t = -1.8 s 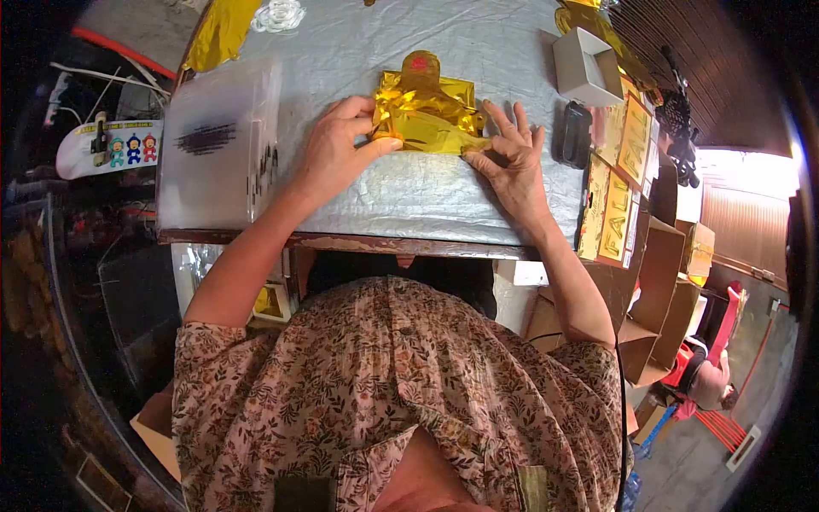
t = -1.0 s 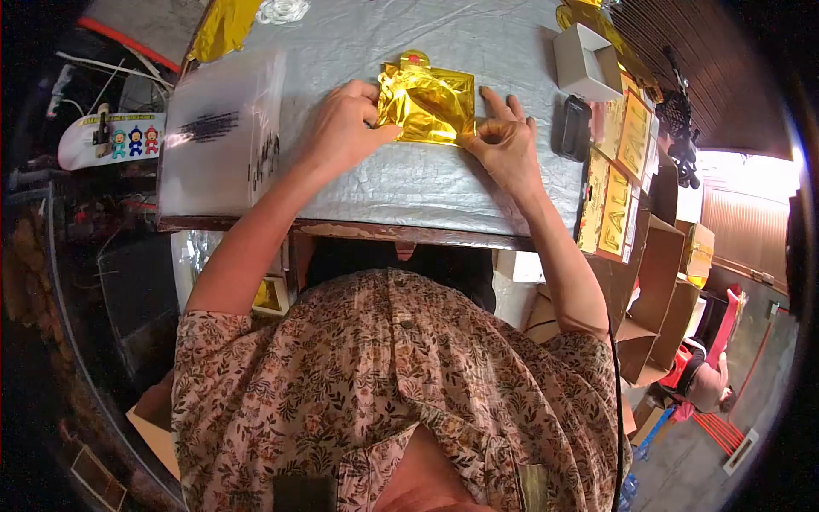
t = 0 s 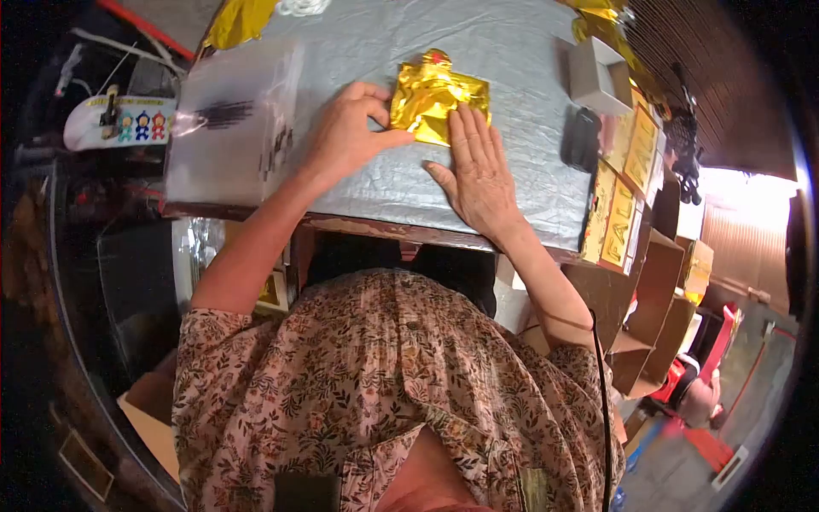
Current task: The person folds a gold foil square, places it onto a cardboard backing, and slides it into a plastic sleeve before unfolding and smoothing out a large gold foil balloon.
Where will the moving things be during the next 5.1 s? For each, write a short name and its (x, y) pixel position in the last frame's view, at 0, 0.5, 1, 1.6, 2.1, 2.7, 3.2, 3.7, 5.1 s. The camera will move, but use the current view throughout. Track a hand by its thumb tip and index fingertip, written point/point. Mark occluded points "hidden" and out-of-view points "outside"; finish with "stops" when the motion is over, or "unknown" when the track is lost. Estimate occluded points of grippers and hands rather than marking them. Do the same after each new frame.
folded gold foil balloon: (440, 104) (430, 102) (445, 102) (444, 107) (438, 105) (450, 109) (447, 136) (442, 131) (444, 116)
left hand: (401, 138)/(379, 130) (392, 125)/(375, 136) (440, 138)/(450, 94) (436, 138)/(445, 93) unknown
right hand: (429, 167)/(457, 111) (426, 165)/(451, 110) (429, 167)/(459, 112) (440, 159)/(475, 111) (449, 115)/(467, 77) (470, 132)/(490, 104) (477, 175)/(470, 147) (475, 174)/(468, 156) (469, 159)/(474, 156)

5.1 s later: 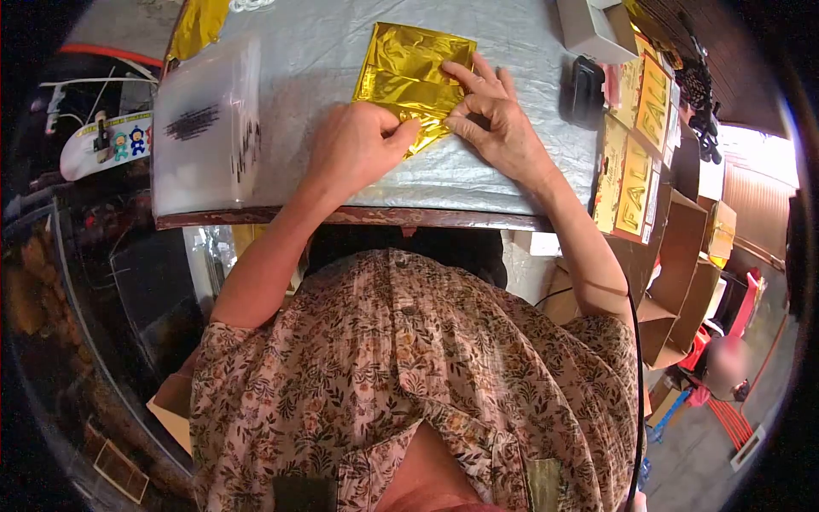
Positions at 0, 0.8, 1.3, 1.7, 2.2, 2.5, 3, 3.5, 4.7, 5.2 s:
folded gold foil balloon: (413, 83) (413, 82) (413, 83) (413, 83) (416, 82) (415, 80) (403, 83) (399, 101) (398, 95) (406, 98)
left hand: (413, 127)/(383, 145) (417, 125)/(382, 142) (419, 129)/(382, 142) (416, 130)/(385, 144) (411, 145)/(413, 132) (410, 142)/(412, 132) (416, 132)/(399, 119) (414, 94)/(405, 79) (368, 103)/(347, 86) (403, 80)/(383, 70)
right hand: (449, 126)/(455, 123) (450, 126)/(472, 115) (436, 136)/(447, 120) (448, 143)/(444, 121) (450, 143)/(441, 124) (450, 143)/(443, 126) (444, 136)/(445, 124) (449, 134)/(455, 129) stops

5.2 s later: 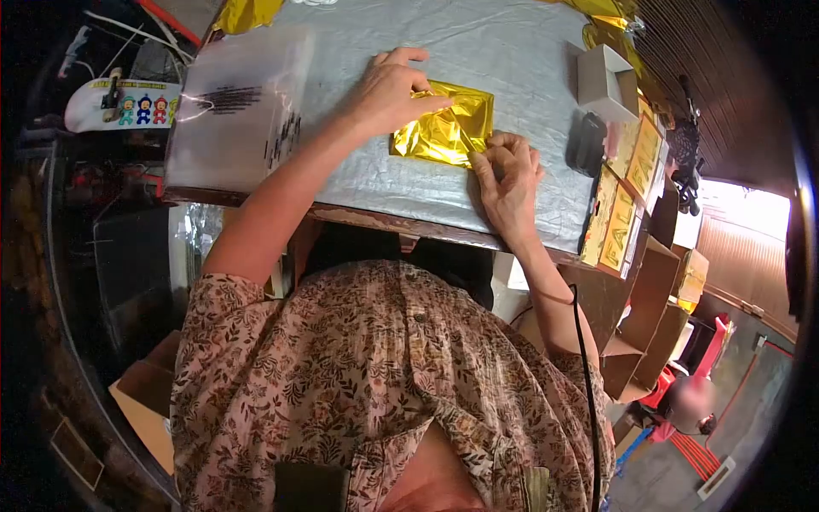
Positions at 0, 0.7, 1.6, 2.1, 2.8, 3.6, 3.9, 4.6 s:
left hand: (444, 107)/(425, 94) (439, 107)/(419, 98) (427, 147)/(424, 81) (420, 147)/(438, 101) (422, 145)/(435, 102) (422, 144)/(431, 99) (423, 146)/(431, 99) (404, 69)/(422, 51)
right hand: (475, 160)/(483, 160) (431, 180)/(458, 120) unknown

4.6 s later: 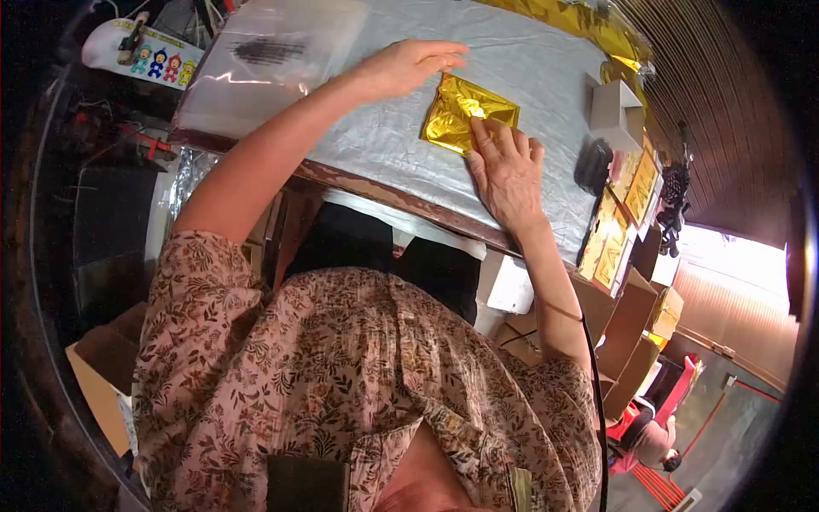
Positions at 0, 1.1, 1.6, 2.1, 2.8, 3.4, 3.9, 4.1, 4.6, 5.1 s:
folded gold foil balloon: (470, 116) (474, 124) (483, 121) (482, 123) (492, 148) (495, 163) (495, 168) (490, 170) (481, 171) (493, 165)
left hand: (452, 62)/(468, 50) (478, 106)/(480, 86) (453, 152)/(455, 143) (476, 125)/(488, 113) (476, 128)/(485, 125) (480, 144)/(488, 141) (484, 128)/(493, 133) (480, 103)/(495, 112) (476, 101)/(491, 104) (482, 95)/(499, 94)
right hand: (472, 154)/(477, 119) (472, 174)/(479, 144) (472, 172)/(482, 145) (505, 153)/(508, 144) (538, 155)/(526, 154) (554, 151)/(546, 147) (556, 151)/(549, 150) (547, 153)/(540, 153) (536, 152)/(525, 151) (524, 187)/(520, 188)

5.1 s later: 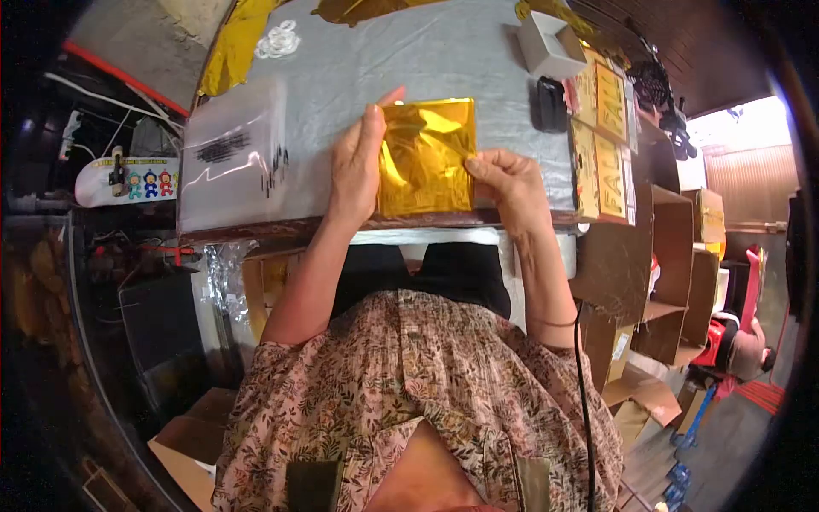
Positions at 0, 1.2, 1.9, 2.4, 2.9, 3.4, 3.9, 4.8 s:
folded gold foil balloon: (426, 156) (462, 211) (452, 210) (457, 203) (445, 203) (436, 206) (434, 192) (495, 177)
left hand: (373, 106)/(400, 94) (427, 163)/(444, 166) (419, 168)/(437, 175) (414, 164)/(420, 148) (406, 174)/(409, 160) (399, 175)/(409, 163) (402, 168)/(404, 162) (461, 124)/(468, 136)
right hand: (469, 161)/(469, 163) (500, 202)/(501, 186) (498, 205)/(499, 190) (501, 202)/(501, 190) (492, 203)/(493, 191) (484, 203)/(487, 193) (488, 193)/(488, 182) (541, 180)/(539, 178)

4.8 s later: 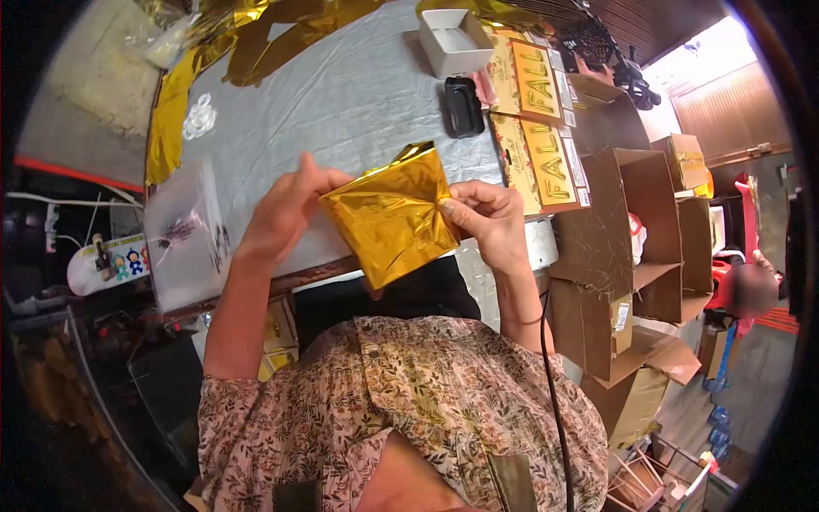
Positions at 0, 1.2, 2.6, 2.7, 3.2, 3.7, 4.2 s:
folded gold foil balloon: (393, 215) (619, 200) (416, 134) (416, 131) (426, 122) (418, 146) (339, 171)
cardboard backing card printed FALL: (527, 77) (536, 72) (321, 174) (321, 174) (321, 174) (321, 174) (315, 179)
small white ribbon coil: hidden hidden hidden hidden (161, 108) (322, 165) hidden
left hand: (335, 180)/(353, 184) (541, 113)/(535, 110) (195, 111)/(196, 109) (196, 114)/(197, 112) (154, 113)/(159, 109) (309, 164)/(304, 161) (306, 231)/(266, 158)
right hand: (444, 204)/(442, 201) (630, 219)/(627, 214) (440, 145)/(432, 139) (440, 144)/(432, 138) (449, 139)/(441, 137) (456, 163)/(448, 161) (370, 160)/(372, 166)

